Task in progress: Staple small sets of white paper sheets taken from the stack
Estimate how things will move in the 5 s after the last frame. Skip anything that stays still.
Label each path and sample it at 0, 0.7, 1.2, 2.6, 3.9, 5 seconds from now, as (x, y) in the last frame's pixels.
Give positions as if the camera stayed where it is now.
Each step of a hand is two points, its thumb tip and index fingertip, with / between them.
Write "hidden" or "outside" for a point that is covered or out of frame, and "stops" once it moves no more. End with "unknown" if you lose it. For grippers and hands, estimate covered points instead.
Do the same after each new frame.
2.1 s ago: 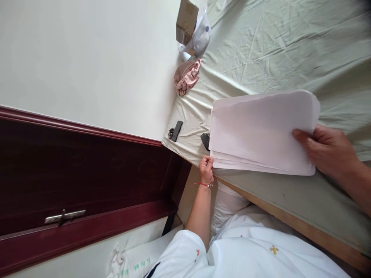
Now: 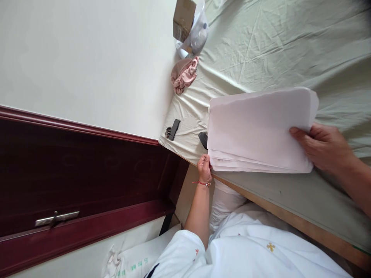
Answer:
stack of white paper sheets: (260, 130) (258, 135) (257, 140) (261, 130) (253, 141) (272, 168)

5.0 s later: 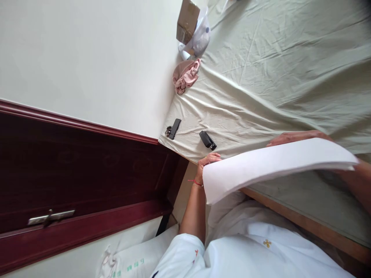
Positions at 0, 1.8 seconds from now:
stack of white paper sheets: (272, 163) (256, 151)
left hand: (221, 165)/(220, 161) (216, 153)/(216, 150)
right hand: (285, 153)/(273, 148) (274, 144)/(276, 144)

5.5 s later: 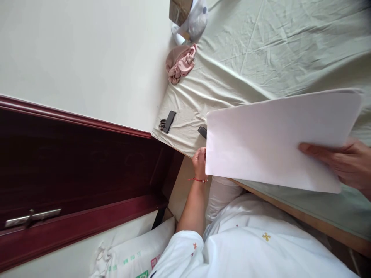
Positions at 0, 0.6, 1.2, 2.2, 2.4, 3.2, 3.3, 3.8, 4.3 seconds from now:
stack of white paper sheets: (275, 141) (269, 146) (278, 135) (286, 130) (286, 130) (277, 139) (276, 139) (284, 134) (288, 132)
left hand: (203, 148)/(207, 147) (215, 150)/(214, 152) (214, 151)/(215, 155) (218, 154)/(216, 158) (217, 153)/(216, 159) (213, 150)/(213, 158) (216, 151)/(215, 157) stops
right hand: (298, 150)/(298, 145) (294, 150)/(295, 155) (304, 142)/(304, 146) (309, 138)/(309, 142) (309, 138)/(310, 142) (303, 143)/(304, 148) (302, 142)/(303, 149) (308, 138)/(306, 141) (310, 137)/(308, 139)

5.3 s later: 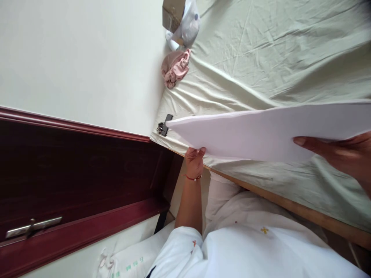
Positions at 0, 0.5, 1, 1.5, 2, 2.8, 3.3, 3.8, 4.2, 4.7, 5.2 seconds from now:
stack of white paper sheets: (264, 134) (261, 141) (264, 137) (271, 132) (270, 140) (263, 140) (262, 139) (261, 138) (261, 138) (255, 145) (251, 151)
left hand: (205, 148)/(202, 143) (214, 152)/(208, 146) (222, 152)/(218, 149) (218, 151)/(217, 154) (215, 150)/(212, 149) (211, 145)/(209, 148) (201, 148)/(200, 139) (204, 152)/(210, 138) (205, 150)/(210, 137) (193, 147)/(201, 146) (206, 149)/(204, 150)
right hand: (294, 141)/(300, 135) (287, 146)/(285, 139) (283, 143)/(284, 133) (291, 133)/(296, 135) (290, 146)/(292, 145) (278, 146)/(279, 151) unknown

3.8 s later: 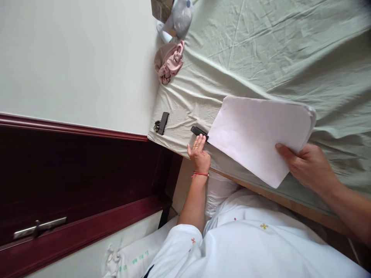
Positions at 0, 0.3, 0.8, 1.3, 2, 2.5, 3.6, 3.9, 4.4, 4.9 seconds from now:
stack of white paper sheets: (260, 136) (259, 135) (253, 142) (250, 149) (259, 137) (262, 136) (266, 131) (261, 136) (263, 134) (268, 130)
left hand: (202, 150)/(208, 135) (203, 148)/(207, 135) (190, 146)/(199, 144) (204, 147)/(202, 148) (205, 146)/(204, 153) (206, 149)/(205, 152) unknown

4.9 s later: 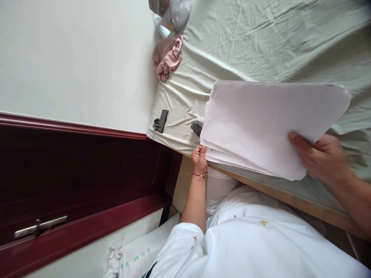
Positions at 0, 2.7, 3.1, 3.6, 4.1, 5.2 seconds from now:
stack of white paper sheets: (268, 127) (262, 130) (273, 128) (263, 131) (258, 135) (259, 137)
left hand: (204, 146)/(204, 153) (214, 145)/(214, 141) (214, 145)/(214, 149) (209, 142)/(203, 144) (206, 140)/(199, 142) (202, 145)/(201, 134)

